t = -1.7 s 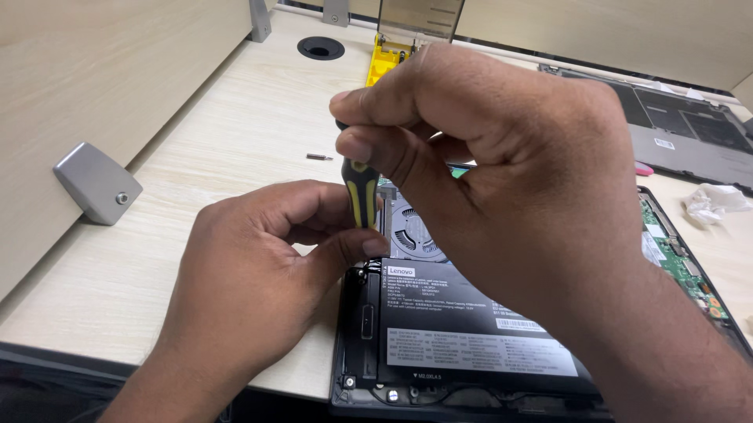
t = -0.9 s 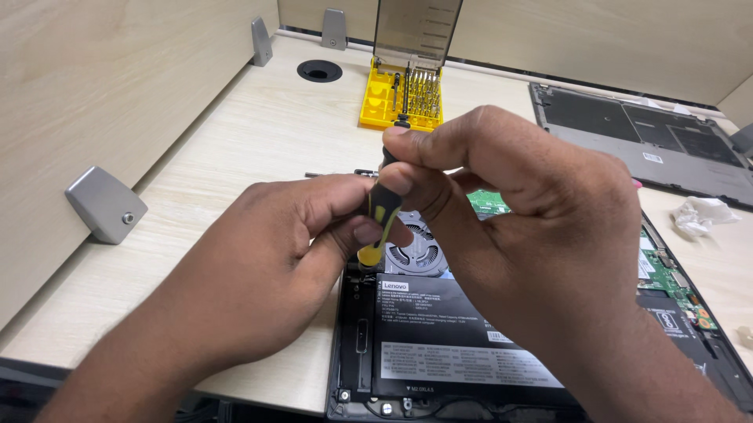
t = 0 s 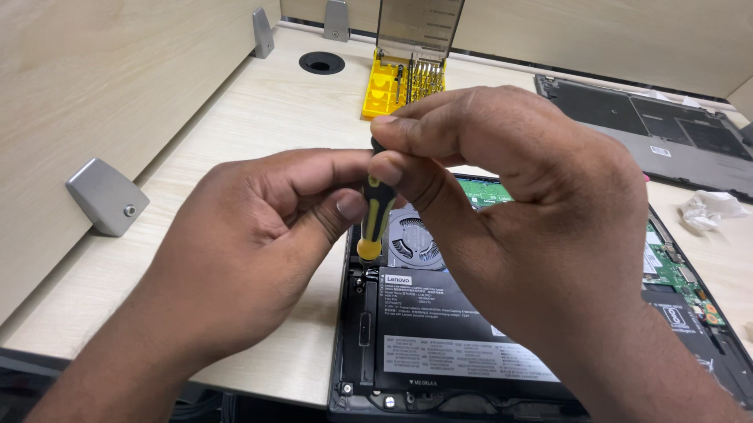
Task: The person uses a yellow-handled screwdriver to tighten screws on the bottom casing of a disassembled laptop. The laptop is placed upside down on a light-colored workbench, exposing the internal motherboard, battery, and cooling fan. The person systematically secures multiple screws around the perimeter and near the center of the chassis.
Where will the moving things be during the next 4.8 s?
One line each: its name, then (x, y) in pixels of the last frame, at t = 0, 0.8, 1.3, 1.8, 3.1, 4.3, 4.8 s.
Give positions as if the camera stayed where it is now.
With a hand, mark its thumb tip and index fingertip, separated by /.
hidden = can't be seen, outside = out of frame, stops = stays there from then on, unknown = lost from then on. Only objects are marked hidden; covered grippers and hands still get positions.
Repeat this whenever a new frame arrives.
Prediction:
yellow and black screwdriver: (375, 211) (379, 205) (380, 203) (377, 211) (386, 214) (580, 221) (650, 242)
left hand: (372, 202)/(394, 171) (391, 214)/(393, 131) (392, 218)/(389, 169) (362, 187)/(380, 158) (374, 218)/(392, 209) (556, 270)/(547, 236) (608, 294)/(567, 265)
right hand: (378, 162)/(392, 136) (387, 160)/(412, 152) (386, 163)/(404, 148) (378, 165)/(391, 137) (396, 173)/(418, 159) (568, 260)/(676, 138) (659, 260)/(750, 178)

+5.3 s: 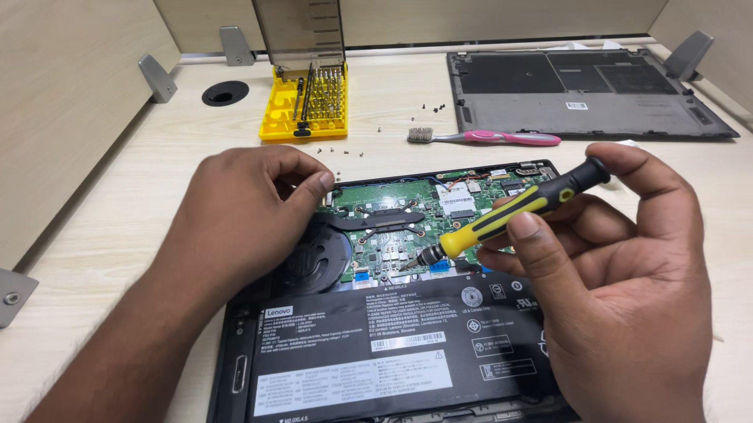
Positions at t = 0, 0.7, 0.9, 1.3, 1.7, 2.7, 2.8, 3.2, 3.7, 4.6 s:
yellow and black screwdriver: (504, 216) (501, 217) (500, 218) (495, 219) (492, 223) (568, 203) (570, 204) (573, 204) (582, 207) (599, 210)
tiny screw: (339, 179) hidden hidden hidden (337, 176) (432, 248) (433, 249) (431, 251) (427, 255) (445, 260)
left hand: (326, 182)/(320, 184) (329, 168)/(322, 164) (329, 171)/(326, 161) (333, 175)/(327, 167) (331, 172)/(326, 168) (416, 252)/(441, 277) (416, 254)/(440, 279) (420, 257)/(442, 280) (423, 256)/(429, 269) (415, 259)/(423, 269)
right hand: (525, 219)/(596, 151) (524, 218)/(588, 153) (523, 218)/(587, 154) (521, 221)/(582, 156) (515, 223)/(575, 158) (626, 202)/(671, 158) (626, 202)/(679, 155) (630, 201)/(693, 151) (633, 214)/(721, 147) (628, 215)/(730, 150)

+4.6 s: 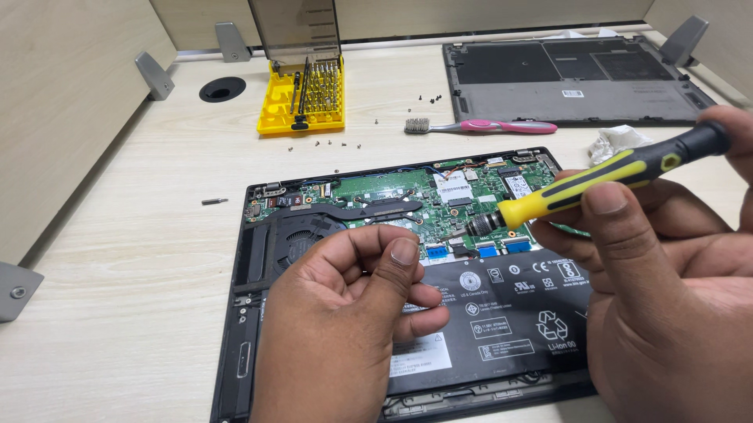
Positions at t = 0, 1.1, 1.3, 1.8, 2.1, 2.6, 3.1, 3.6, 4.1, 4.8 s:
yellow and black screwdriver: (586, 186) (735, 186) (738, 182) (738, 180) (736, 176) (732, 174) (732, 174) (722, 185) (718, 189) (710, 190)
tiny screw: (439, 241) (626, 252) (628, 252) (631, 253) (642, 253) hidden hidden hidden hidden hidden
left hand: (410, 240)/(418, 251) (562, 242)/(560, 250) (561, 244)/(557, 250) (562, 242)/(557, 249) (626, 227)/(606, 230) (713, 204)/(705, 189) (714, 205)/(707, 193) (693, 209)/(680, 218) (708, 206)/(694, 192) (739, 215)/(723, 175)
right hand: (611, 187)/(711, 122) (738, 196)/outside (742, 193)/outside (741, 191)/outside (733, 184)/outside outside outside outside outside outside

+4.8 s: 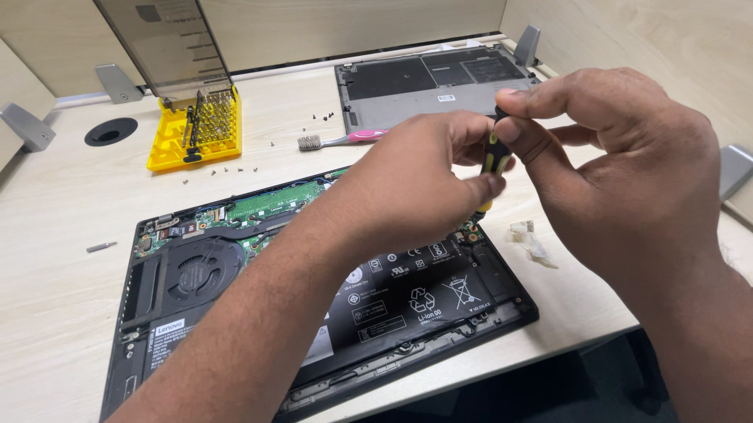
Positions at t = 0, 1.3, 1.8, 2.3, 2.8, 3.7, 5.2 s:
left hand: (518, 182)/(512, 154) (518, 177)/(489, 129) (530, 180)/(501, 162) (524, 189)/(488, 161) (516, 187)/(484, 165) (534, 185)/(488, 175) (474, 215)/(468, 186)
right hand: (503, 124)/(509, 109) (508, 113)/(525, 106) (512, 123)/(516, 104) (502, 125)/(511, 108) (509, 115)/(517, 110) (513, 115)/(526, 117) (472, 178)/(499, 106)

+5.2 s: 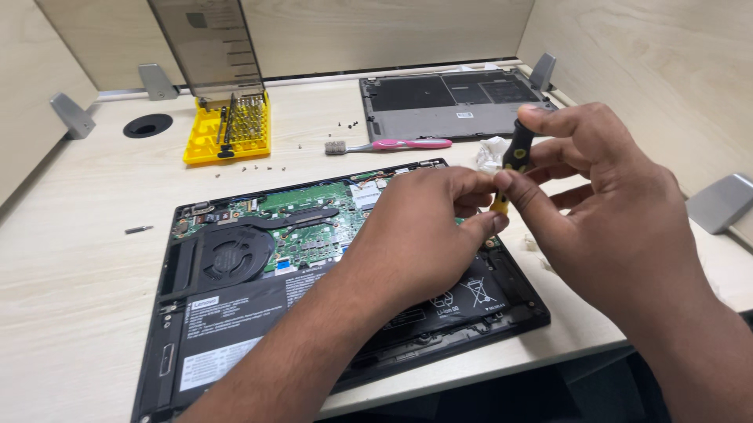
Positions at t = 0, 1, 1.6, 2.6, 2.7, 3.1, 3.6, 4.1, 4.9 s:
yellow and black screwdriver: (511, 174) (425, 148) (418, 159) (417, 193) (417, 194) (417, 195) (417, 196) (419, 193) (405, 177)
left hand: (503, 217)/(497, 193) (354, 313)/(331, 285) (355, 306)/(334, 280) (353, 315)/(331, 288) (352, 315)/(331, 288) (354, 316)/(332, 286) (355, 315)/(335, 288) (353, 313)/(335, 289) (348, 314)/(333, 293)
right hand: (504, 184)/(533, 122) (409, 165)/(470, 82) (402, 175)/(455, 99) (408, 198)/(445, 138) (406, 198)/(443, 136) (406, 200)/(443, 138) (406, 199)/(445, 139) (409, 198)/(447, 136) (396, 172)/(436, 115)

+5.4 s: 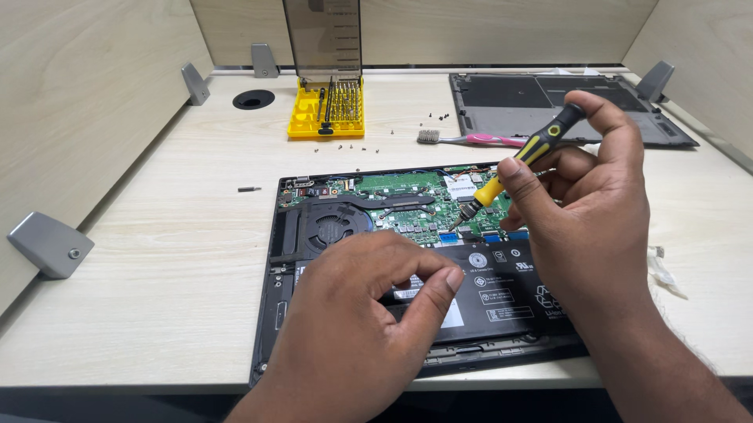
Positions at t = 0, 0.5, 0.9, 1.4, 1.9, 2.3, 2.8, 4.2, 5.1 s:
tiny screw: (376, 150) (376, 150) (376, 150) (376, 150) hidden hidden hidden (460, 233) (455, 242)
left hand: (448, 282)/(439, 289) (421, 240)/(411, 248) (382, 184)/(393, 177) (359, 144)/(353, 144) (360, 140)/(378, 140) (367, 149)/(374, 152) (373, 119)/(373, 125) (467, 249)/(454, 243) (465, 252)/(435, 215)
right hand: (509, 167)/(574, 105) (507, 168)/(574, 102) (510, 168)/(575, 104) (512, 166)/(574, 106) (505, 169)/(556, 112) (506, 170)/(558, 113) (506, 170)/(557, 113) (546, 157)/(575, 104) (536, 163)/(578, 94)

